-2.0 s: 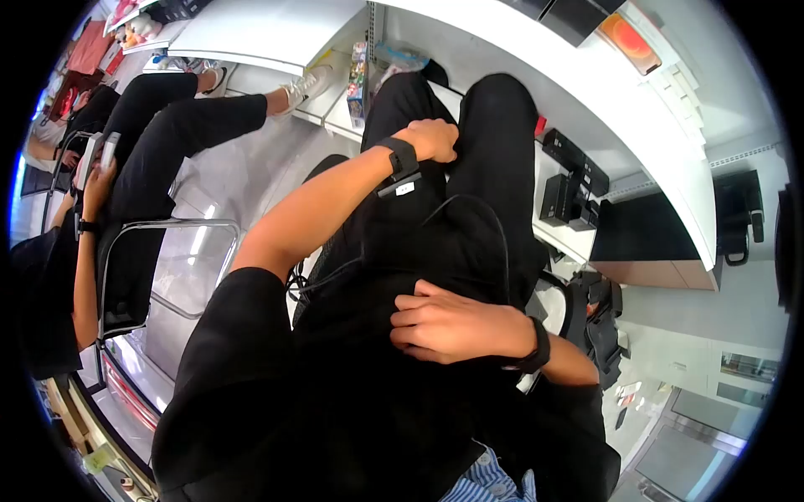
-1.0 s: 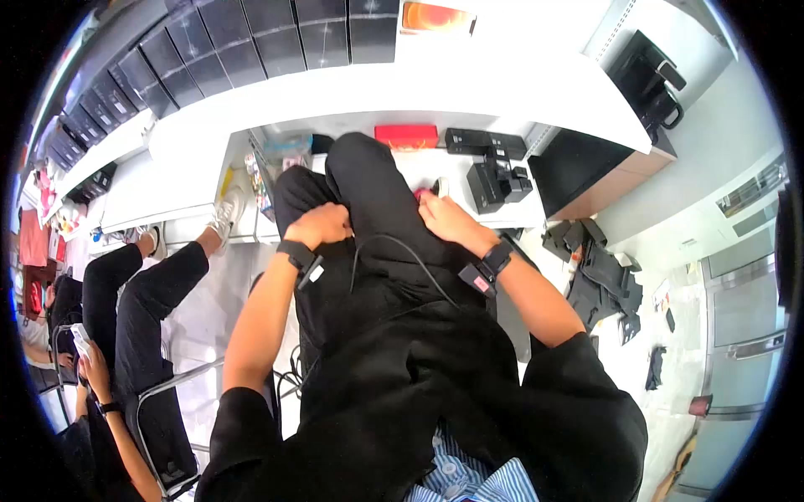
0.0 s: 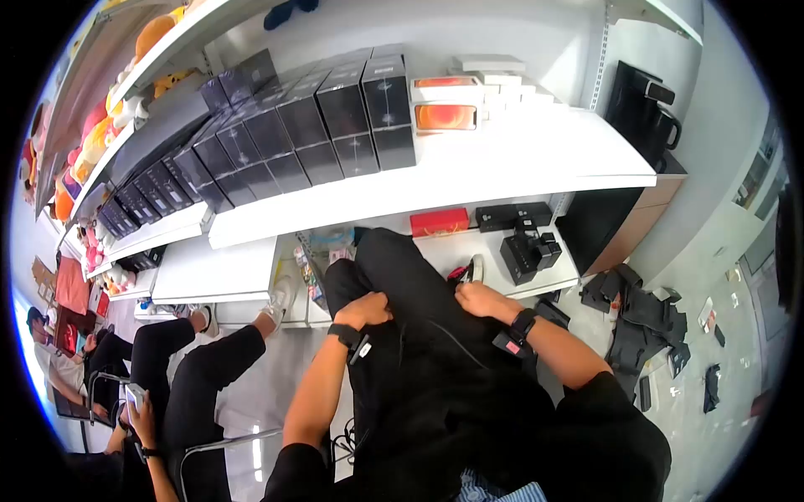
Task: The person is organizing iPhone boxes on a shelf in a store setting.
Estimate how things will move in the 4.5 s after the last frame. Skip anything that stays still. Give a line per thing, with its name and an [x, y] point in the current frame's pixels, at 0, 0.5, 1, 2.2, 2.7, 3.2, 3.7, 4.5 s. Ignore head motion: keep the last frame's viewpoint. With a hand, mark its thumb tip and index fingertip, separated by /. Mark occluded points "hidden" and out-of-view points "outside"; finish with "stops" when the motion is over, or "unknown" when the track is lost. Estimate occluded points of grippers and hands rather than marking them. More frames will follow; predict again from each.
white iPhone box with orange phone picture: [445, 118] [445, 118] [445, 118] [423, 120] stops
white iPhone box with orange phone picture: [446, 87] [446, 87] [446, 87] [446, 87] [446, 87] [447, 90] [477, 116] [491, 118]
right hand: [454, 296]/[460, 300] [455, 297]/[459, 298] [494, 121]/[497, 120] [440, 153]/[439, 135] [482, 119]/[498, 106] [467, 123]/[462, 124] [486, 111]/[494, 118] [476, 125]/[485, 117]

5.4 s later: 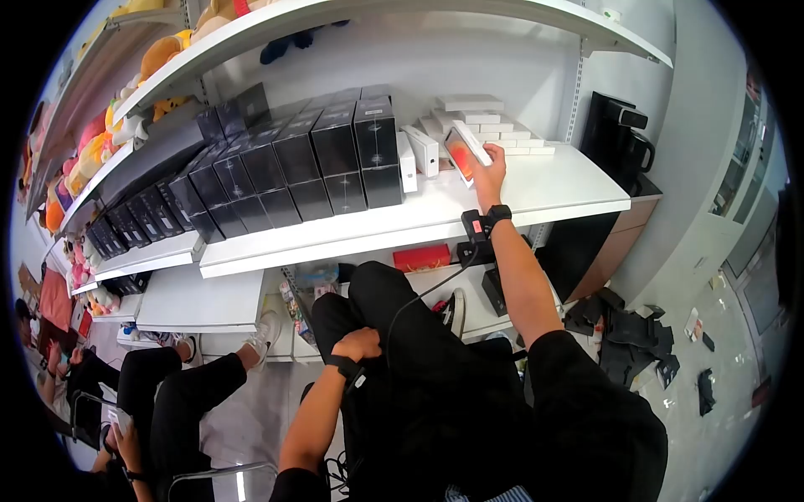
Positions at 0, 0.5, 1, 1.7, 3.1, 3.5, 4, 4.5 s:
white iPhone box with orange phone picture: [466, 152] [466, 159] [441, 199] [420, 174] [463, 160] stops
white iPhone box with blue phone picture: [422, 151] [422, 151] [422, 151] [422, 151] [422, 151] [422, 151] [431, 133] [463, 193]
right hand: [469, 154]/[484, 146] [467, 173]/[484, 161] [443, 214]/[463, 191] [412, 201]/[434, 193] [459, 174]/[477, 169] [458, 151]/[462, 138] [440, 132]/[453, 137] [498, 191]/[495, 180]

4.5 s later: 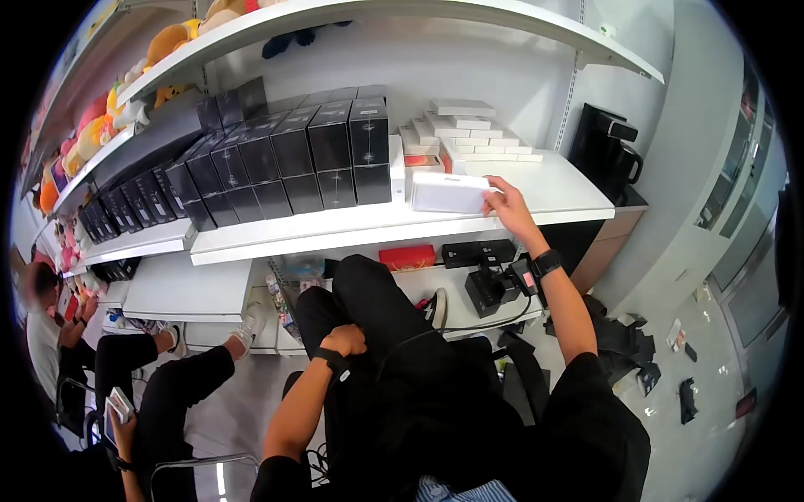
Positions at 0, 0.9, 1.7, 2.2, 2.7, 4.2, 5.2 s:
white iPhone box with blue phone picture: [450, 193] [439, 312] hidden hidden hidden hidden [483, 225]
left hand: [363, 348]/[359, 342] [368, 344]/[361, 334] [363, 345]/[355, 337] [371, 357]/[368, 353] [370, 350]/[367, 348] [379, 354]/[378, 350] [383, 359]/[375, 355]
right hand: [483, 194]/[481, 183] [383, 166]/[399, 150] [423, 173]/[432, 165] [442, 287]/[442, 289] [458, 314]/[457, 317] [466, 306]/[465, 305] [491, 213]/[479, 193]

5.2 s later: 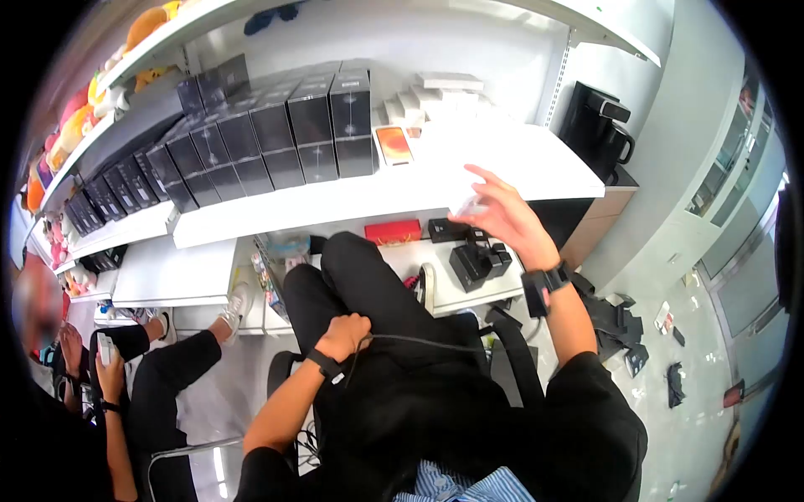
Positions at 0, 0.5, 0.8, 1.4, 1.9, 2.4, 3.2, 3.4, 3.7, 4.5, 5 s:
white iPhone box with orange phone picture: [439, 141] [439, 141] [439, 141] [439, 141] [439, 141] [439, 138] [458, 143] [458, 141] [452, 142] [377, 150] [372, 141]
white iPhone box with blue phone picture: [467, 198] [435, 147] [433, 148] [421, 150] stops
right hand: [476, 186]/[463, 166] [435, 163]/[449, 147] [428, 172]/[446, 173] [419, 177]/[437, 177] [418, 187]/[430, 169] [434, 150]/[451, 154] [480, 144]/[485, 151] [477, 144]/[483, 150] [464, 147]/[473, 154] [407, 186]/[409, 161] [397, 170]/[391, 146]

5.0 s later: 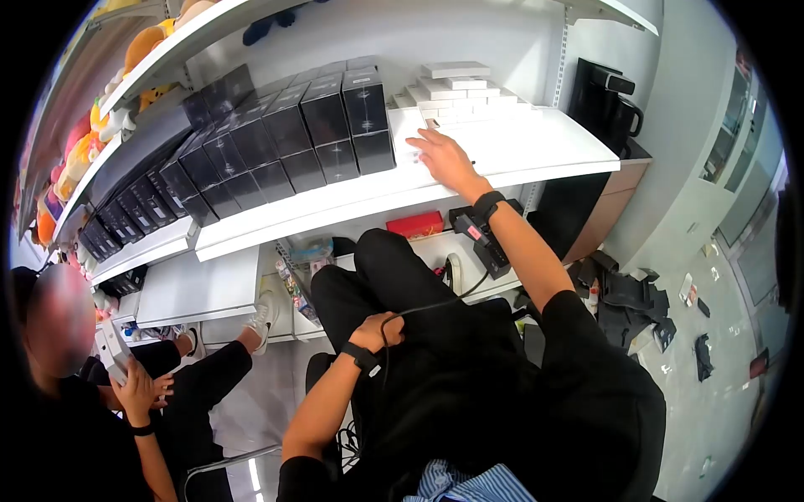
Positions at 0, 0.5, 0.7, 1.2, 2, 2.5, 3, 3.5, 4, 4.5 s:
right hand: [417, 161]/[409, 137] [452, 158]/[481, 132] [435, 159]/[438, 128] [426, 159]/[419, 130] [421, 142]/[417, 131] [420, 142]/[418, 133] [416, 138]/[413, 128] [421, 146]/[414, 134] [430, 158]/[450, 128] [436, 159]/[450, 135]

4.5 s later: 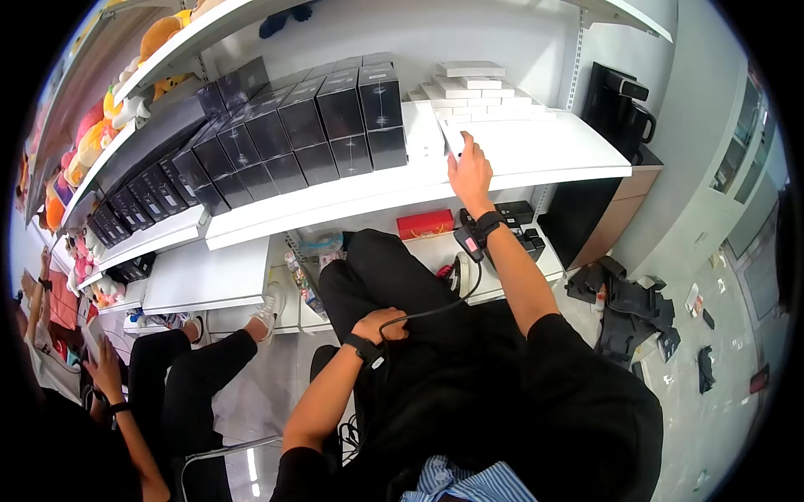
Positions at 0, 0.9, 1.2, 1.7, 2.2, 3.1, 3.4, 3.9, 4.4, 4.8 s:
white iPhone box with orange phone picture: [420, 125] [420, 125] [420, 125] [420, 125] [420, 125] [483, 286] [474, 274] [467, 262] [457, 259] [455, 238]
right hand: [450, 157]/[464, 134] [439, 163]/[451, 144] [442, 161]/[453, 148] [444, 162]/[453, 148] [451, 161]/[435, 143] [445, 253]/[449, 240] [440, 272]/[426, 290] [471, 258]/[482, 258] [453, 290]/[468, 293] [466, 261]/[465, 269]

